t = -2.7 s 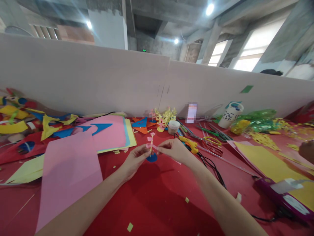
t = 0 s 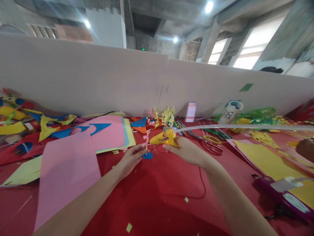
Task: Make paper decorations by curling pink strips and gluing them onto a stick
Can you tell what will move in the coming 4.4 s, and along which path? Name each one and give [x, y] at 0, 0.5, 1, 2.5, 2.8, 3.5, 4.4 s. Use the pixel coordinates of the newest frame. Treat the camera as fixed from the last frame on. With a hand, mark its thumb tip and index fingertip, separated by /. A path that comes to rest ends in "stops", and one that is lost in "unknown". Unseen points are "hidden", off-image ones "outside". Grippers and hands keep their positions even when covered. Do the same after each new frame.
stick decoration with pink curled strip and blue base: [147, 145] [148, 145] [148, 145] [148, 146] [147, 145] [149, 153] [147, 147]
yellow hot glue gun: [164, 138] [164, 140] [164, 140] [192, 130] [193, 145] stops
left hand: [148, 150]/[148, 150] [148, 151]/[148, 149] [148, 151]/[148, 149] [148, 151]/[148, 148] [147, 150]/[147, 148] [148, 158]/[150, 158] [146, 154]/[148, 153]
right hand: [164, 145]/[163, 147] [162, 148]/[160, 145] [162, 148]/[159, 144] [188, 134]/[194, 145] [192, 142]/[196, 151] [145, 149]/[141, 148] [153, 146]/[149, 149]

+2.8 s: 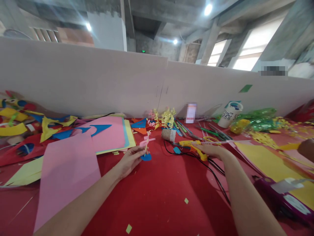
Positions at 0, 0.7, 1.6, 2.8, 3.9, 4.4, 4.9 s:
stick decoration with pink curled strip and blue base: [147, 146] [149, 154] [147, 148] [148, 149] [146, 145] [144, 144] [147, 149]
left hand: [147, 151]/[147, 149] [148, 159]/[149, 160] [146, 155]/[147, 154] [148, 156]/[148, 154] [148, 151]/[149, 149] [144, 149]/[144, 149] [144, 153]/[145, 148]
right hand: [191, 143]/[196, 152] [145, 150]/[141, 150] [153, 147]/[149, 150] [152, 150]/[149, 153] [147, 147]/[146, 147] [161, 152]/[152, 152] [152, 159]/[146, 161]

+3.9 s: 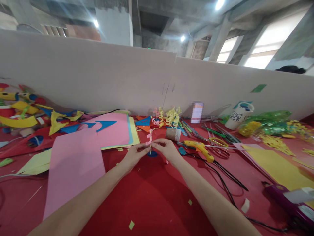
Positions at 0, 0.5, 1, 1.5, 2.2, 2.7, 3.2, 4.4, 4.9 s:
stick decoration with pink curled strip and blue base: [151, 143] [148, 141] [151, 147] [159, 158] [154, 146] [153, 146] [153, 145] [150, 145] [150, 145]
small paper cup: [173, 134] [173, 134] [173, 134] [173, 134] [173, 134] [173, 134] [173, 134] [182, 112] [179, 127]
left hand: [152, 149]/[153, 147] [147, 147]/[148, 147] [148, 150]/[149, 145] [155, 160]/[154, 157] [153, 152]/[149, 146] [153, 153]/[150, 145] [153, 154]/[152, 152] [152, 152]/[151, 151] [151, 151]/[150, 150]
right hand: [151, 144]/[150, 144] [165, 150]/[156, 150] [156, 157]/[150, 159] [157, 152]/[160, 152] [156, 149]/[156, 148] [153, 151]/[151, 149] [151, 151]/[150, 151] [187, 119]/[185, 119] [185, 128]/[185, 125]

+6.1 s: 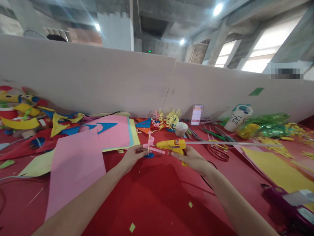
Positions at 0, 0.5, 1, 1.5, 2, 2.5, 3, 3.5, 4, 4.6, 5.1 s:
yellow hot glue gun: [173, 146] [166, 150] [165, 151] [164, 152] [164, 152] [163, 151] [164, 151] [163, 152] [169, 146] [197, 150] [196, 148]
right hand: [171, 152]/[168, 148] [165, 156]/[163, 156] [164, 157]/[162, 154] [164, 158]/[162, 157] [164, 158]/[163, 157] [164, 157]/[164, 156] [164, 158]/[164, 156] [164, 158]/[163, 156] [168, 155]/[165, 153] [197, 144]/[199, 152] [151, 149]/[149, 150]

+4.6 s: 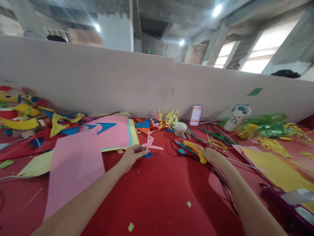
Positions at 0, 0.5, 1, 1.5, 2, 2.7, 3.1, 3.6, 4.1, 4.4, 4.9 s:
stick decoration with pink curled strip and blue base: [148, 144] [149, 145] [150, 146] [150, 147] [149, 145] [149, 159] [152, 160] [163, 164] [158, 157] [155, 154] [152, 151]
left hand: [148, 151]/[147, 150] [150, 153]/[149, 150] [150, 153]/[146, 146] [150, 153]/[146, 147] [149, 152]/[144, 146] [152, 161]/[150, 154] [152, 162]/[154, 154] [158, 165]/[157, 155] [157, 164]/[153, 150] [154, 162]/[150, 148] [153, 159]/[149, 146]
right hand: [196, 144]/[198, 152] [150, 149]/[148, 150] [152, 150]/[150, 149] [150, 151]/[149, 150] [157, 148]/[158, 147] [154, 161]/[152, 163] [155, 157]/[157, 161] [158, 154]/[160, 158] [156, 155]/[158, 152] [159, 155]/[158, 154] [154, 156]/[155, 152]

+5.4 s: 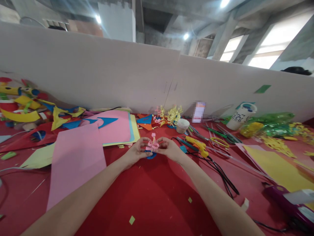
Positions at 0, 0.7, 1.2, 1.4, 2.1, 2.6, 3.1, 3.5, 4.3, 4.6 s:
stick decoration with pink curled strip and blue base: [153, 146] [151, 144] [150, 143] stops
yellow hot glue gun: [197, 145] [197, 145] [197, 144] [200, 138] [169, 148] [167, 150] [164, 152] stops
right hand: [153, 151]/[156, 145] [154, 148]/[156, 144] [196, 148]/[204, 154] [195, 145]/[199, 147] [168, 156]/[168, 156] [167, 156]/[167, 156] [165, 158]/[167, 159] stops

